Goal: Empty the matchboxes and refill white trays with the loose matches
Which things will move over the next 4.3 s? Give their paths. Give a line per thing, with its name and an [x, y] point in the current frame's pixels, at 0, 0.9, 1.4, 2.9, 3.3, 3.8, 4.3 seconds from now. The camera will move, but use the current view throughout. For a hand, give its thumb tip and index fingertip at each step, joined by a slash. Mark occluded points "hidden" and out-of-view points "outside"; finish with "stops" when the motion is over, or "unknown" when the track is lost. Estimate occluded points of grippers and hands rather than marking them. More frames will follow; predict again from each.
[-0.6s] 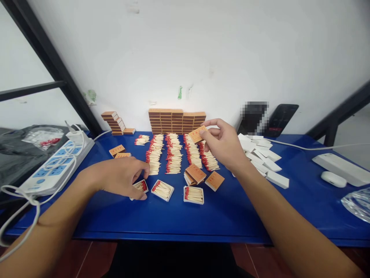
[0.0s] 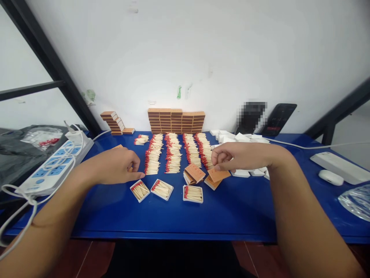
orange matchbox sleeve: [219, 174] [222, 184] stops
white tray of matches: hidden hidden hidden [136, 141] [131, 153] [131, 177] [128, 176]
orange matchbox sleeve: hidden [126, 171] hidden [219, 169] [220, 175] stops
left hand: [145, 178]/[131, 179] [121, 170]/[129, 160] unknown
right hand: [216, 172]/[219, 169] [208, 169]/[215, 168] [202, 157]/[208, 158] [221, 168]/[217, 166] [220, 177]/[221, 170] [212, 166]/[219, 165] [212, 163]/[219, 165]

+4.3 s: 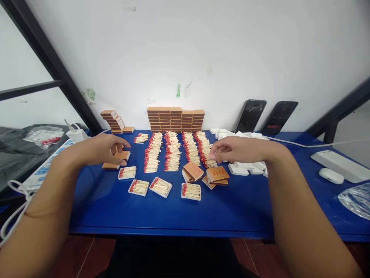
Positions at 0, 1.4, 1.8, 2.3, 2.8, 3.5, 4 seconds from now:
white tray of matches: hidden [161, 151] [155, 142] [130, 144] [131, 152] [130, 155] [130, 155]
orange matchbox sleeve: [123, 155] [172, 147] [183, 141] [193, 168] stops
orange matchbox sleeve: hidden [113, 148] [113, 148] hidden hidden [125, 136] [165, 148]
left hand: [127, 162]/[129, 151] [170, 154]/[171, 143] [161, 148]/[159, 136] [135, 148]/[133, 140] [135, 156]/[135, 150] [130, 143]/[125, 139] [167, 156]/[168, 144]
right hand: [210, 161]/[218, 163] [171, 147]/[176, 148] [184, 136]/[189, 135] [191, 162]/[194, 161] [189, 150]/[193, 150] [192, 137]/[194, 138] [170, 151]/[179, 147]

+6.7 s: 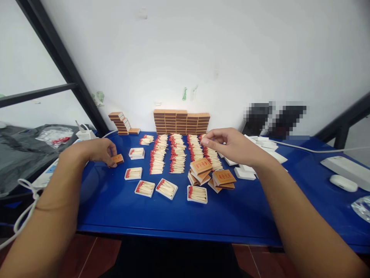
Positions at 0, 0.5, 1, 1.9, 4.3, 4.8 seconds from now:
orange matchbox sleeve: [227, 185] [227, 185] [227, 185] [227, 185] [219, 129] [193, 111]
orange matchbox sleeve: [224, 177] [224, 177] [224, 177] [224, 177] [221, 124] [196, 106]
white tray of matches: hidden hidden [172, 153] [131, 161] [132, 171] [132, 171]
orange matchbox sleeve: [116, 160] [171, 148] [182, 150] [202, 131] [198, 166] [198, 166]
left hand: [115, 164]/[114, 158] [169, 153]/[172, 141] [178, 159]/[178, 144] [131, 165]/[133, 157] [183, 160]/[176, 146] [153, 129]/[148, 121]
right hand: [200, 141]/[203, 147] [185, 144]/[188, 146] [185, 143]/[192, 150] [205, 127]/[208, 134] [211, 139]/[218, 136] [193, 116]/[197, 111]

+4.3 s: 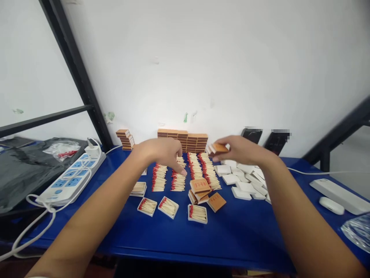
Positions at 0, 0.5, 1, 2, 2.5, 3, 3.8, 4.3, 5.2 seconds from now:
orange matchbox sleeve: [217, 151] [194, 133] [187, 155] stops
orange matchbox sleeve: [220, 147] [196, 128] [194, 132] [191, 131] [192, 131] [191, 131] [193, 134] stops
left hand: [186, 180]/[180, 165] [160, 149]/[154, 140] [164, 147]/[159, 140] [164, 143]/[159, 138] [162, 142]/[157, 136] [160, 141]/[156, 136] stops
right hand: [210, 160]/[217, 157] [194, 137]/[197, 132] [194, 135]/[198, 131] [192, 136]/[198, 127] [191, 132]/[196, 130] [187, 130]/[196, 129] [200, 137]/[208, 134] [202, 137]/[207, 136] [189, 161]/[192, 155]

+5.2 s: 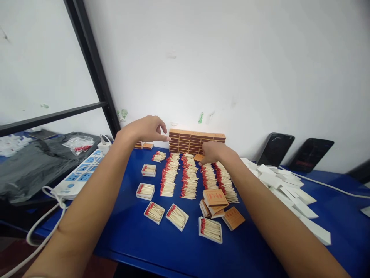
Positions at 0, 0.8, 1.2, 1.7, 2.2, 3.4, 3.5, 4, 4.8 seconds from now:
orange matchbox sleeve: [199, 158] [190, 138] [183, 131] [174, 128] stops
orange matchbox sleeve: [216, 203] [216, 203] [216, 203] [216, 203] [216, 203] [197, 128] [191, 128] [183, 124] [174, 126]
orange matchbox sleeve: [215, 197] [215, 197] [215, 197] [215, 197] [215, 197] [197, 124] [192, 124] [184, 121] [174, 122]
left hand: [170, 142]/[166, 134] [189, 144]/[188, 138] [182, 136]/[180, 132] [172, 129]/[171, 124] [173, 130]/[170, 125] [170, 130]/[166, 128] [171, 131]/[166, 129] [174, 133]/[168, 134] [172, 128]/[168, 132]
right hand: [202, 165]/[205, 158] [191, 144]/[199, 143] [195, 138]/[196, 130] [201, 143]/[204, 141] [216, 166]/[211, 156] [192, 134]/[198, 133] [188, 133]/[194, 130] [180, 130]/[183, 124] [174, 124]/[180, 119]

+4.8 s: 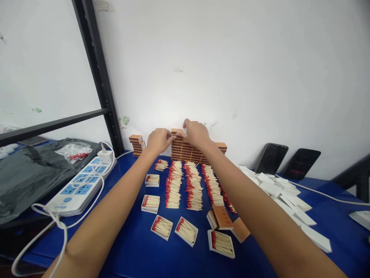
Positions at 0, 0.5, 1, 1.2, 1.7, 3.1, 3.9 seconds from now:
orange matchbox sleeve: [223, 216] [223, 216] [223, 216] [223, 216] [223, 212] [208, 144] [195, 135]
orange matchbox sleeves: [214, 220] [214, 220] [214, 220] [214, 220] [213, 217] [203, 147] [193, 138]
left hand: [176, 137]/[172, 140] [177, 137]/[172, 137] [177, 136]/[172, 138] [178, 137]/[172, 137] [177, 132]/[171, 125] [177, 136]/[171, 136] [179, 140]/[172, 141]
right hand: [178, 133]/[184, 128] [180, 133]/[184, 131] [208, 163]/[210, 160] [234, 205]/[224, 197] [219, 215]/[230, 213] [202, 155]/[212, 152] [191, 137]/[194, 133]

